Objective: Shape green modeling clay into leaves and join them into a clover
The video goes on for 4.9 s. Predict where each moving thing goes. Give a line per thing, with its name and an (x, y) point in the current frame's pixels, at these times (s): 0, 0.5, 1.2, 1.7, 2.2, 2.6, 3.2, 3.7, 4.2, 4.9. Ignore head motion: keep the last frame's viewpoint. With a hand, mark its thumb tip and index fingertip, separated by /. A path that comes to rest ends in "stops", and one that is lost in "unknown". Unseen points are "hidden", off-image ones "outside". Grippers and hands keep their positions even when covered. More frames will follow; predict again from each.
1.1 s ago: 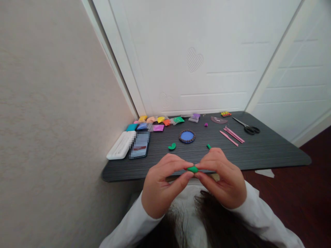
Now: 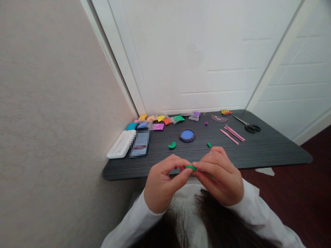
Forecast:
left hand: (190, 171)/(192, 171) (192, 170)/(193, 169) (189, 168)/(191, 170) (188, 166)/(189, 169) (188, 170)/(190, 173) (191, 172)/(193, 170) (191, 172)/(193, 174) (189, 171)/(191, 174) (188, 170)/(192, 168) (184, 167)/(190, 168)

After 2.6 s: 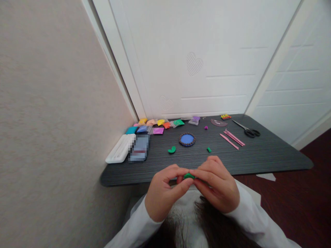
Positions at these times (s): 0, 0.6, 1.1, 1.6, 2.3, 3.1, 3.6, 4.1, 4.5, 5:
left hand: (191, 179)/(193, 177) (192, 179)/(194, 181) (190, 178)/(192, 181) (188, 177)/(192, 175) (184, 174)/(190, 174) (186, 178)/(188, 180) (186, 177)/(188, 176) (189, 177)/(189, 181) (191, 177)/(192, 182) (191, 178)/(193, 180)

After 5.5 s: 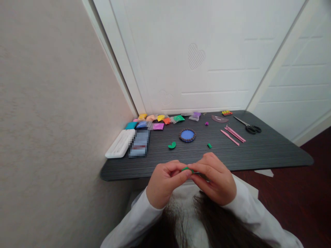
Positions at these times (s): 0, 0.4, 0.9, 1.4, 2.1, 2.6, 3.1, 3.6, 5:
green modeling clay piece: (187, 169) (186, 169) (191, 169) (192, 171) (194, 167) (194, 168) (194, 168) (194, 171) (192, 173)
left hand: (191, 173)/(192, 178) (192, 173)/(193, 177) (187, 168)/(187, 168) (188, 170)/(187, 173) (187, 170)/(189, 169) (189, 171)/(189, 172) (192, 172)/(188, 174) stops
right hand: (193, 176)/(188, 168) (193, 176)/(188, 169) (195, 175)/(191, 164) (193, 176)/(188, 167) (195, 172)/(194, 170) (194, 172)/(192, 170) (194, 174)/(193, 173) (193, 175)/(193, 176) (191, 177)/(191, 175)

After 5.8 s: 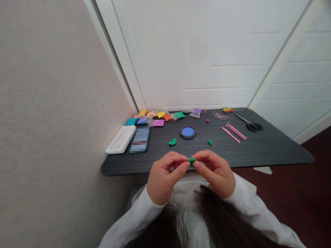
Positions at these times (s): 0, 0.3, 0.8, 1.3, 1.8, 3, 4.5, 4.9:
right hand: (195, 165)/(192, 161) (194, 167)/(192, 162) (193, 168)/(190, 163) (192, 167)/(191, 166) (194, 165)/(192, 164) (194, 165)/(192, 164) (195, 167)/(189, 165) (192, 169)/(188, 156)

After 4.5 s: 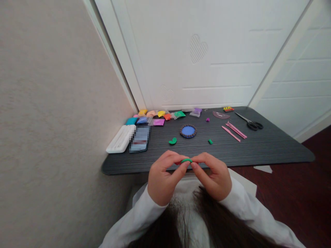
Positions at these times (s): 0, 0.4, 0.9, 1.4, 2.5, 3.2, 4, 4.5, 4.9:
left hand: (186, 164)/(189, 162) (186, 163)/(188, 164) (189, 165)/(189, 167) (189, 165)/(189, 168) (189, 166)/(190, 170) (189, 166)/(190, 168) (189, 166)/(189, 168) (189, 166)/(188, 168) (189, 165)/(188, 170)
right hand: (195, 166)/(189, 164) (191, 169)/(187, 156) (191, 168)/(185, 158) (191, 168)/(186, 160) stops

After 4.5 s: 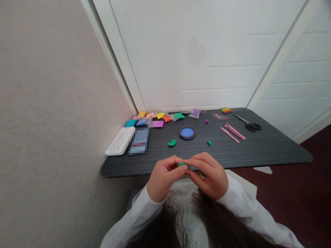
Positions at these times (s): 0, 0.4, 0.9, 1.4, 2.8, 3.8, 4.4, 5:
green modeling clay piece: (182, 164) (182, 164) (182, 164) (183, 164) (187, 164) (187, 163) (190, 164) (194, 167)
left hand: (188, 168)/(187, 170) (188, 167)/(187, 172) (188, 167)/(188, 168) (188, 168)/(188, 170) (184, 165)/(185, 163) (182, 164)/(181, 165) (186, 170)/(188, 164) (188, 173)/(191, 169)
right hand: (190, 171)/(184, 162) (190, 171)/(184, 162) (190, 171)/(184, 162) (190, 171)/(184, 162) (190, 170)/(185, 161) (191, 170)/(187, 159) (194, 167)/(189, 160) (196, 168)/(191, 166)

